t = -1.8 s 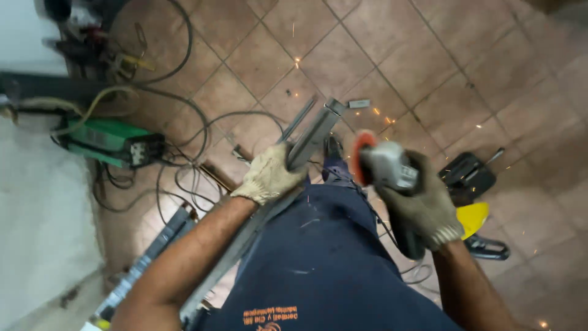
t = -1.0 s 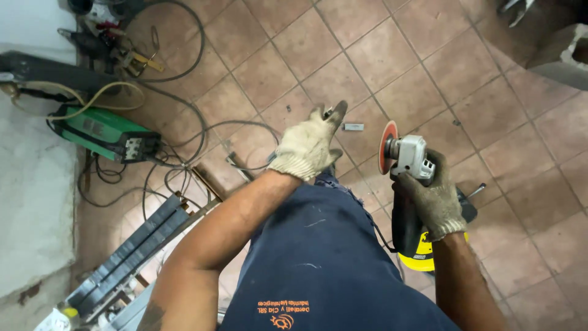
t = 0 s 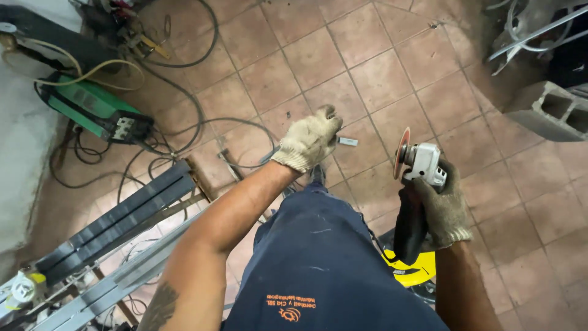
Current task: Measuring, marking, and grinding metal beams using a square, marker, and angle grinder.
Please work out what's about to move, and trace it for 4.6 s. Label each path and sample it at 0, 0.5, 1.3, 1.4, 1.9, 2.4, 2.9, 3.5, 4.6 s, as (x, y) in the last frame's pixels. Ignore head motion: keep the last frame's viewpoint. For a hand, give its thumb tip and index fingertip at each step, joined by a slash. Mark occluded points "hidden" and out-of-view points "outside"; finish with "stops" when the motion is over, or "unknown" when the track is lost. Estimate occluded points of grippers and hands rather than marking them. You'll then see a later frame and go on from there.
angle grinder with orange disc: (417, 186) (412, 191) (418, 143) (420, 141) (416, 144) (409, 144) (407, 143) (406, 134) (359, 141)
gray rectangular steel tube: (225, 202) (207, 220) (216, 218) (217, 217) (213, 221) (213, 218) (214, 221) (221, 215) (220, 218)
left hand: (334, 141)/(339, 125) (337, 150)/(336, 123) (347, 152)/(336, 119) (347, 151)/(335, 124) (342, 151)/(331, 117) (324, 119)/(317, 116) (314, 115)/(307, 111) (319, 145)/(299, 135) (319, 170)/(305, 154)
right hand: (406, 174)/(429, 158) (411, 176)/(426, 161) (401, 123)/(406, 105) (403, 122)/(407, 104) (399, 128)/(402, 110) (392, 131)/(394, 116) (394, 125)/(398, 110) (390, 127)/(394, 106) (370, 159)/(355, 126)

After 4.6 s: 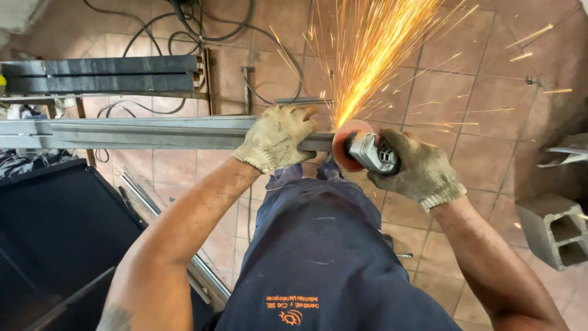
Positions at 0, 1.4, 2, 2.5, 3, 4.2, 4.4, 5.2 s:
angle grinder with orange disc: (373, 154) (370, 178) (369, 181) (373, 175) (367, 177) (359, 176) (360, 174) (374, 170)
right hand: (370, 178)/(380, 137) (366, 204)/(375, 155) (366, 207)/(375, 164) (368, 197)/(387, 156) (367, 200)/(378, 155) (357, 204)/(366, 159) (356, 204)/(366, 159) (378, 196)/(380, 150)

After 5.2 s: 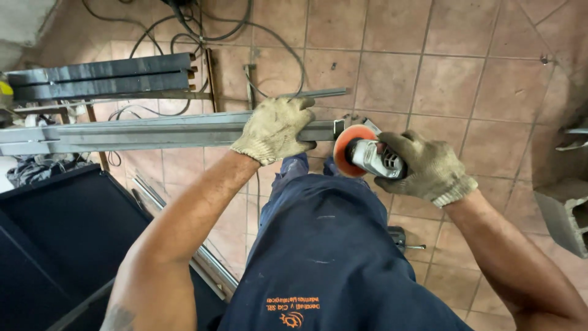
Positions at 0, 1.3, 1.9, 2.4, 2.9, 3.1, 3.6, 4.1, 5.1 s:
angle grinder with orange disc: (375, 158) (366, 156) (376, 139) (371, 142) (384, 140) (384, 155) (383, 160) (367, 165) (378, 142)
right hand: (380, 185)/(380, 137) (368, 183)/(372, 133) (371, 166)/(384, 117) (368, 171)/(378, 123) (378, 169)/(395, 125) (379, 185)/(394, 137) (374, 186)/(391, 142) (361, 190)/(375, 146) (371, 167)/(389, 124)

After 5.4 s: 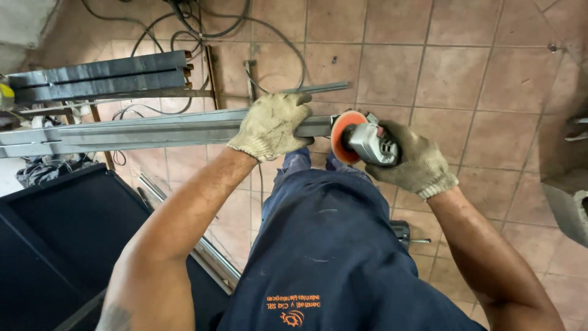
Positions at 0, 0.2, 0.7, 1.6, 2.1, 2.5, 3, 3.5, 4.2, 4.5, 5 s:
angle grinder with orange disc: (371, 144) (376, 140) (364, 151) (370, 152) (364, 153) (377, 155) (404, 177) (366, 176) (359, 157) (358, 157) (360, 150)
gray rectangular steel tube: (198, 131) (198, 130) (190, 131) (182, 130) (185, 129) (188, 129) (196, 124) (244, 128) (247, 134) stops
left hand: (313, 140)/(303, 119) (313, 141)/(306, 118) (308, 138)/(306, 115) (310, 142)/(304, 117) (310, 141)/(303, 116) (315, 142)/(308, 114) (317, 130)/(309, 109) (324, 129)/(323, 104) (323, 129)/(319, 107) stops
right hand: (366, 171)/(382, 124) (368, 170)/(386, 121) (364, 180)/(369, 131) (371, 184)/(373, 135) (359, 179)/(372, 128) (370, 183)/(391, 135) (383, 182)/(418, 151) (348, 180)/(390, 163) (341, 172)/(383, 152) stops

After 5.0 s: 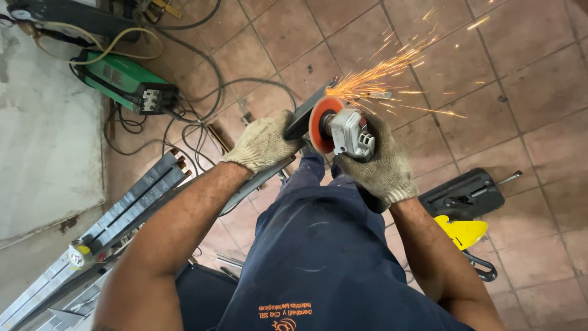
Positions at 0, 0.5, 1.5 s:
angle grinder with orange disc: (351, 140) (366, 153) (365, 147)
right hand: (344, 169)/(371, 126) (355, 179)/(381, 137) (357, 162)/(374, 123)

